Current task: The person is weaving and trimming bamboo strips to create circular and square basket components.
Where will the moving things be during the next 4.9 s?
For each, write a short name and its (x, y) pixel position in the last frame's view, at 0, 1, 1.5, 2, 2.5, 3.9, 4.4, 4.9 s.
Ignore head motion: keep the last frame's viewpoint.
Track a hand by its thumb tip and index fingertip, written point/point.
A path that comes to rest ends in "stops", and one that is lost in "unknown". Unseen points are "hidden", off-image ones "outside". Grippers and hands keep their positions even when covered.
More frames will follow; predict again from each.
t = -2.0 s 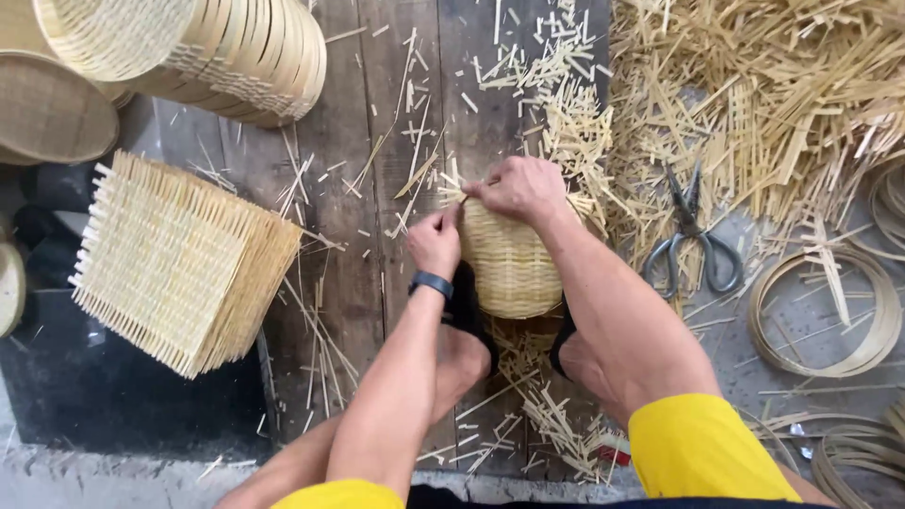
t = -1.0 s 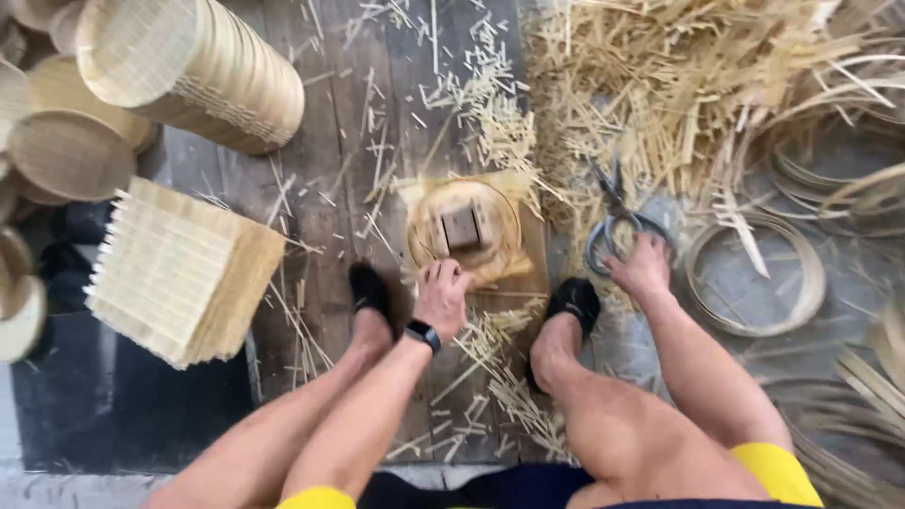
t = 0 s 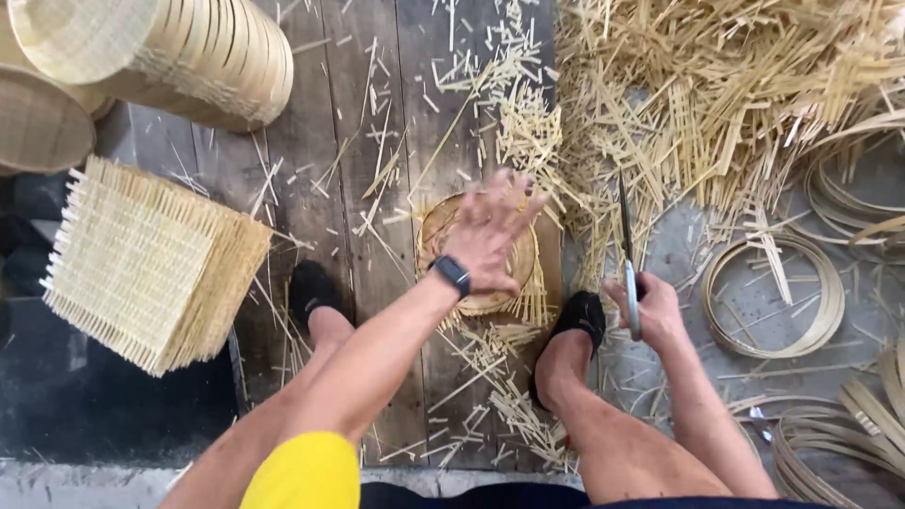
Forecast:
large metal scissors: (629, 269) (575, 271) (567, 245) (573, 244) (577, 239) (555, 228) (570, 238) (573, 241)
round woven bamboo tray: (478, 254) (482, 264) (495, 268) (493, 266) stops
round wooden mold with block handle: (478, 254) (485, 261) (497, 267) (496, 266) (495, 258) (495, 262) stops
left hand: (516, 298)/(540, 195) (515, 282)/(477, 218) (513, 307)/(512, 234) (488, 311)/(523, 247) (537, 270)/(484, 224) (511, 294)/(473, 223) (485, 302)/(502, 230) (515, 297)/(471, 219)
right hand: (606, 285)/(619, 293) (573, 292)/(608, 274) (576, 263)/(604, 239) (591, 260)/(606, 249) (601, 254)/(611, 244) (563, 246)/(599, 231) (596, 251)/(610, 245) (598, 257)/(611, 248)

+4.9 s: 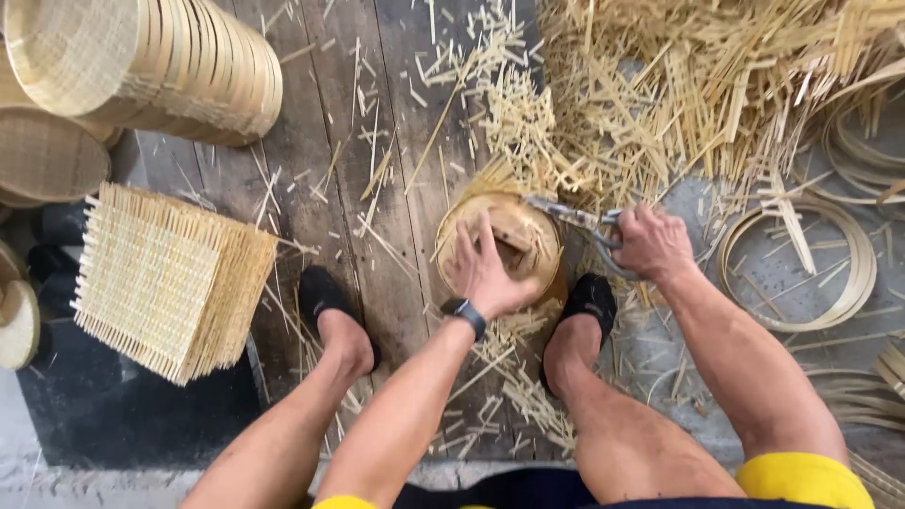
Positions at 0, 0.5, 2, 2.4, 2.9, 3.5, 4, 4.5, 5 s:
large metal scissors: (588, 221) (584, 217) (678, 185) (656, 192) stops
round woven bamboo tray: (498, 252) (503, 252) (510, 259) (519, 278) (515, 271) (516, 251) (499, 243) (524, 231) (472, 238)
round wooden mold with block handle: (501, 250) (505, 250) (511, 259) (514, 282) (515, 272) (514, 246) (508, 247) (542, 244) (648, 236)
left hand: (529, 282)/(477, 206) (547, 268)/(516, 215) (540, 254)/(546, 213) (525, 221)/(518, 217) (457, 239)/(450, 241) (472, 283)/(481, 279) (458, 272)/(458, 271) (480, 243)/(486, 221) (407, 216)/(409, 248)
right hand: (616, 236)/(630, 225) (607, 230)/(628, 219) (665, 238)/(716, 207) (563, 260)/(572, 250) (567, 265)/(604, 243) (564, 276)/(558, 274) (560, 265)/(562, 271) (528, 269)/(569, 235) (677, 263)/(662, 236)

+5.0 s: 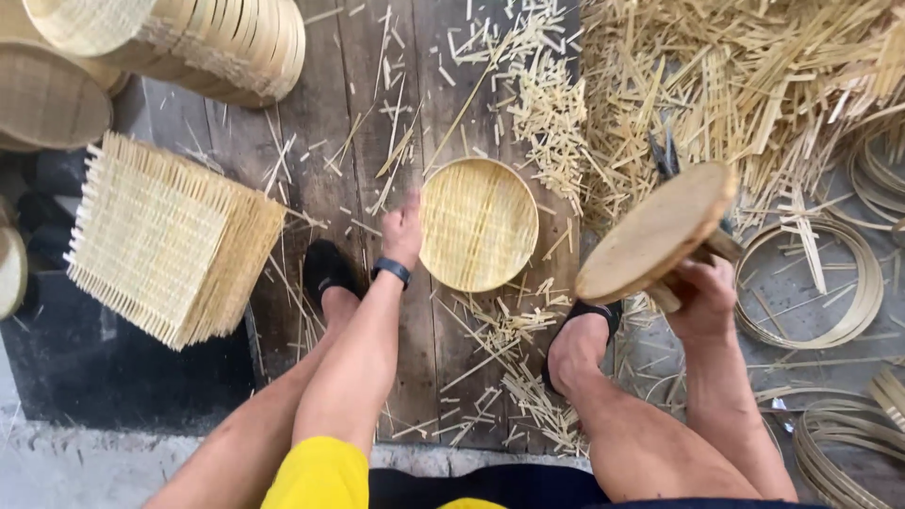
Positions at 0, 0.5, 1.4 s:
round woven bamboo tray: (478, 225) (480, 179) outside
round wooden mold with block handle: (659, 235) (655, 235) (630, 239)
left hand: (415, 196)/(413, 229) (484, 257)/(493, 230) (103, 19)/(102, 18)
right hand: (686, 264)/(672, 236) (679, 264)/(671, 232) (659, 262)/(655, 229)

